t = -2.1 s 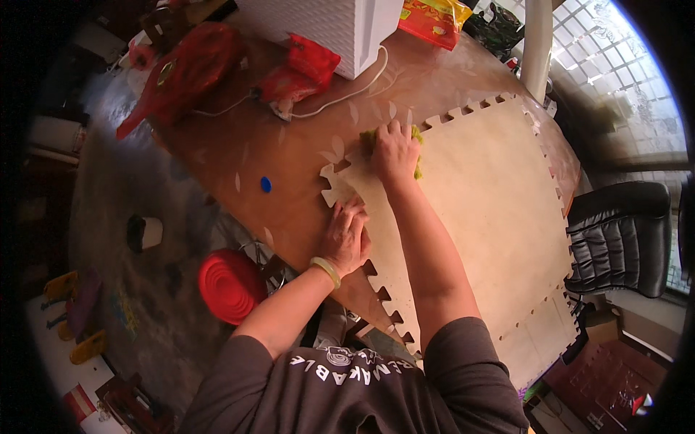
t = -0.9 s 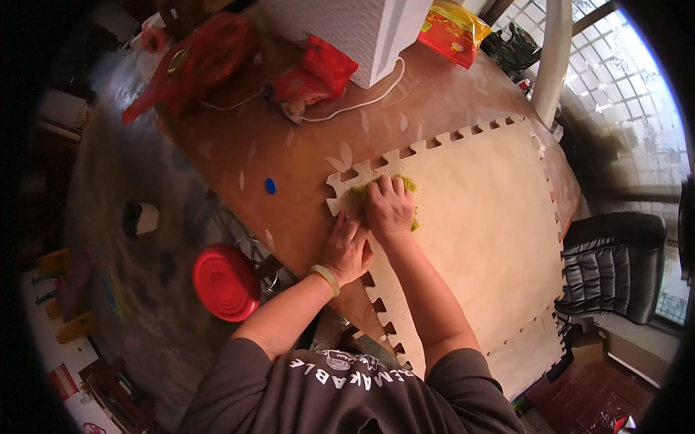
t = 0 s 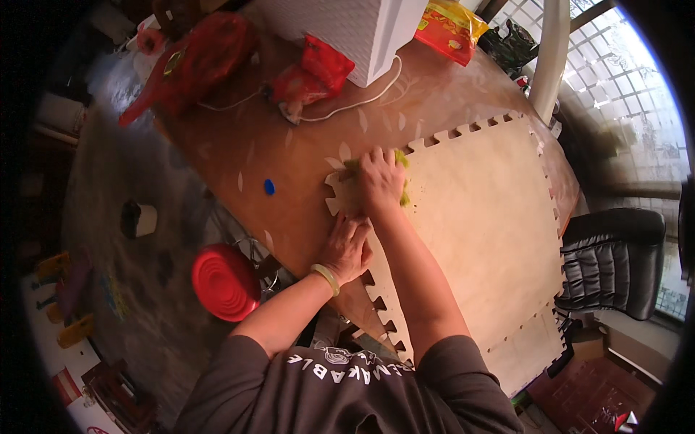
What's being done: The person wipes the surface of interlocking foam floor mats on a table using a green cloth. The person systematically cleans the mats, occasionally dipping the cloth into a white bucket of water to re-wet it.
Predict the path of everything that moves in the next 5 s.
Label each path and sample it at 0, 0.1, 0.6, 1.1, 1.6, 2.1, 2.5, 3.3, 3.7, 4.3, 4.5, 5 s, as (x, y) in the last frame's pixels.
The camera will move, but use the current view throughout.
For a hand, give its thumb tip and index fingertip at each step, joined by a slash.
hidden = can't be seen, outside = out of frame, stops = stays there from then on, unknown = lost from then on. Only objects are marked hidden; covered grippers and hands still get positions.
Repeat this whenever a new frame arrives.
green cloth: (391, 169) (392, 172) (389, 195) (405, 226) (399, 267) (380, 228) (386, 241) (407, 278) (420, 342) (417, 414) (439, 421) (437, 425)
left hand: (364, 245)/(370, 223) (364, 245)/(369, 222) (361, 247)/(365, 224) (361, 239)/(365, 224) (336, 240)/(329, 214) (347, 236)/(330, 196) (347, 237)/(329, 196) (342, 231)/(329, 193) (409, 276)/(423, 260) outside/(468, 420) (442, 420)/(454, 386) outside/(448, 409)
right hand: (365, 173)/(367, 167) (365, 172)/(366, 165) (367, 197)/(368, 190) (383, 236)/(386, 223) (393, 280)/(392, 264) (360, 234)/(363, 227) (365, 247)/(368, 242) (414, 263)/(406, 254) (452, 332)/(432, 311) (442, 407)/(435, 396) (465, 418)/(465, 413) (457, 417)/(456, 406)

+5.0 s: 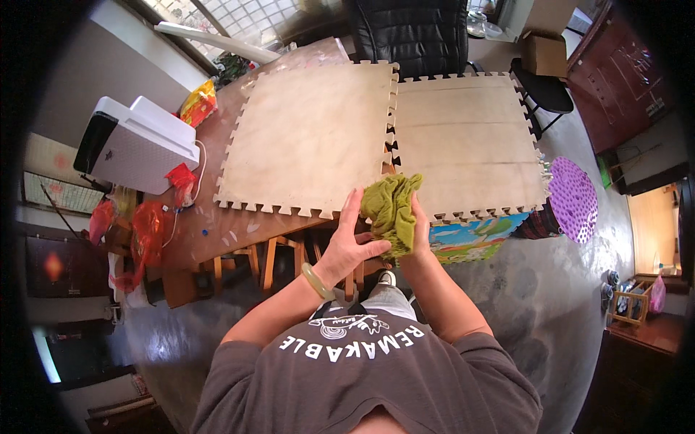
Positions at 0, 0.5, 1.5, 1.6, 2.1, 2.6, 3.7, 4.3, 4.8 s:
green cloth: (391, 213) (360, 228) (341, 281) (345, 292) (377, 314) (423, 344) (441, 365) (402, 343) (374, 295)
left hand: (389, 243)/(362, 190) (352, 233)/(357, 205) (287, 246)/(309, 244) (289, 248)/(312, 249) (326, 251)/(347, 260) (385, 283)/(406, 297) (414, 329)/(427, 328) (378, 320)/(410, 325) (357, 273)/(362, 260)
right hand: (414, 191)/(385, 185) (380, 225)/(372, 205) (440, 308)/(421, 302) (453, 322)/(437, 313) (481, 357)/(464, 350) (502, 386)/(489, 378) (497, 388)/(490, 379) (403, 378)/(425, 336) (384, 319)/(395, 288)

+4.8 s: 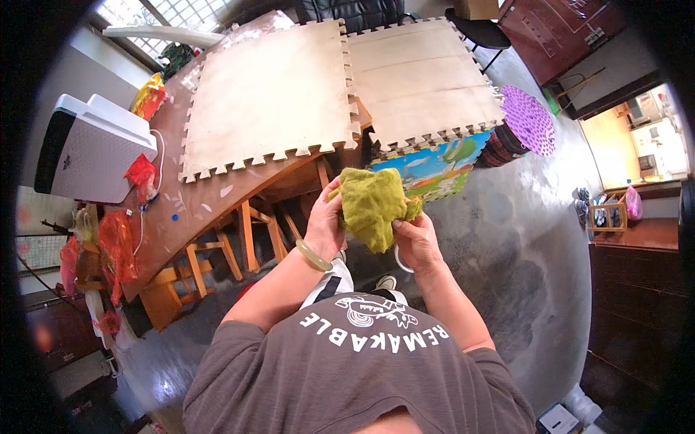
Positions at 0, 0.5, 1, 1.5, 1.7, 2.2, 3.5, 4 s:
green cloth: (374, 205) (349, 182) (352, 108) (347, 93) (339, 115) (343, 122) (338, 134) (415, 120)
left hand: (350, 187)/(351, 176) (352, 175)/(358, 162) (325, 136)/(315, 114) (331, 144)/(320, 118) (327, 148)/(316, 121) (326, 149)/(315, 121) (325, 150)/(316, 123) (326, 145)/(316, 118)
right hand: (394, 223)/(392, 194) (348, 188)/(361, 159) (357, 125)/(352, 98) (355, 101)/(349, 87) (350, 124)/(343, 109) (353, 127)/(347, 112) (348, 134)/(344, 125) (415, 108)/(419, 106)

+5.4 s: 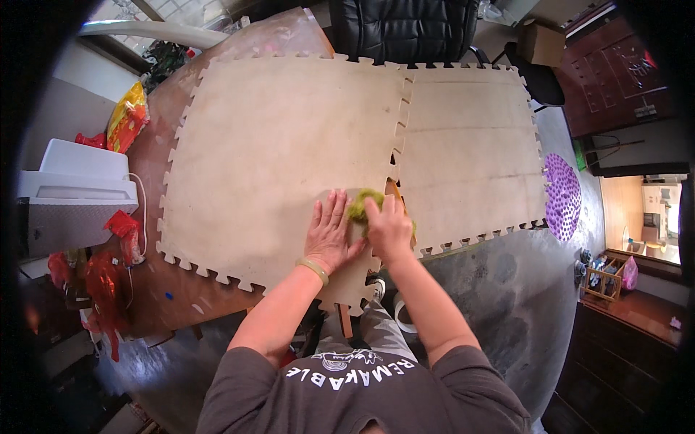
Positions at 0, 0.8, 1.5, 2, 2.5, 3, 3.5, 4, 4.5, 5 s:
green cloth: (369, 206) (368, 199) (377, 131) (341, 211) (354, 187) (356, 198) (358, 185) (356, 151) (344, 134) (349, 113)
beige interlocking foam mat: (285, 165) (282, 165) (286, 163) (266, 182) (263, 179) (266, 172) (266, 173) (267, 170) (266, 168) (267, 164)
left hand: (364, 239)/(348, 198) (361, 242)/(347, 202) (367, 239)/(353, 199) (328, 265)/(316, 228) (344, 205)/(339, 176) (344, 210)/(337, 178) (343, 211)/(338, 179) (346, 211)/(341, 179) stops
right hand: (376, 212)/(373, 201) (368, 203)/(364, 192) (384, 133)/(383, 128) (351, 220)/(347, 206) (364, 191)/(358, 179) (365, 192)/(362, 183) (369, 188)/(365, 181) (363, 153)/(360, 145) (352, 134)/(349, 128) (359, 116)/(358, 111)

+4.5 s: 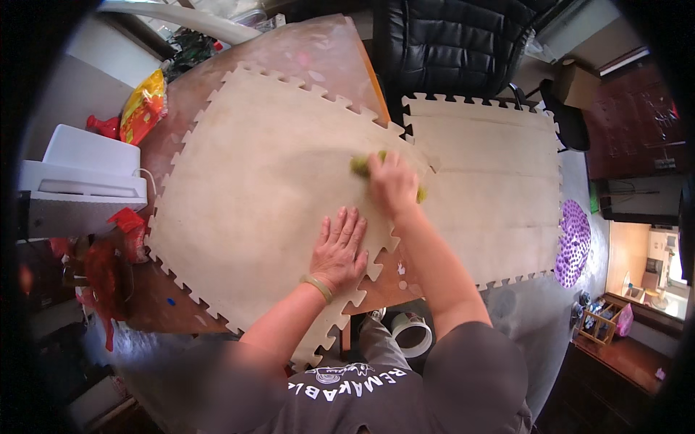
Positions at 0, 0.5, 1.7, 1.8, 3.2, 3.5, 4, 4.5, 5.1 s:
green cloth: (371, 167) (379, 145) (365, 158) (362, 170) (318, 206) (305, 184) (296, 163) (284, 127) (280, 117)
beige interlocking foam mat: (285, 193) (286, 189) (279, 199) (277, 200) (270, 203) (270, 199) (268, 198) stops
left hand: (364, 251)/(362, 217) (364, 253)/(363, 218) (366, 248)/(357, 214) (366, 248)/(355, 214) (292, 245)/(278, 217) stops
right hand: (379, 169)/(377, 162) (389, 149)/(389, 144) (377, 163)/(376, 159) (374, 176)/(373, 171) (326, 214)/(323, 206) (312, 191)/(307, 186) (305, 173)/(301, 169) (294, 130)/(291, 125) (286, 127)/(284, 122)

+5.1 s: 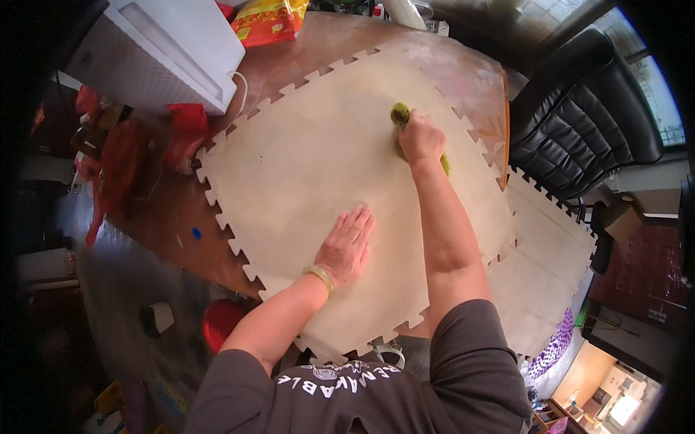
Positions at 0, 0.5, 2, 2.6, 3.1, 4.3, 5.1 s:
green cloth: (405, 122) (381, 258) (342, 249) (325, 254) (309, 217) (264, 253) (250, 189)
beige interlocking foam mat: (356, 190) (347, 198) (331, 196) (327, 198) (330, 200) (313, 214) (332, 198)
left hand: (361, 245)/(368, 219) (360, 244)/(368, 216) (299, 245)/(286, 217) (299, 244)/(286, 217) (300, 240)/(287, 214) (263, 275)/(241, 227) (246, 206)/(244, 182)
right hand: (406, 134)/(406, 128) (384, 263)/(382, 251) (342, 256)/(339, 239) (322, 260)/(324, 245) (312, 223)/(312, 214) (278, 240)/(279, 219) (315, 195)/(325, 168)

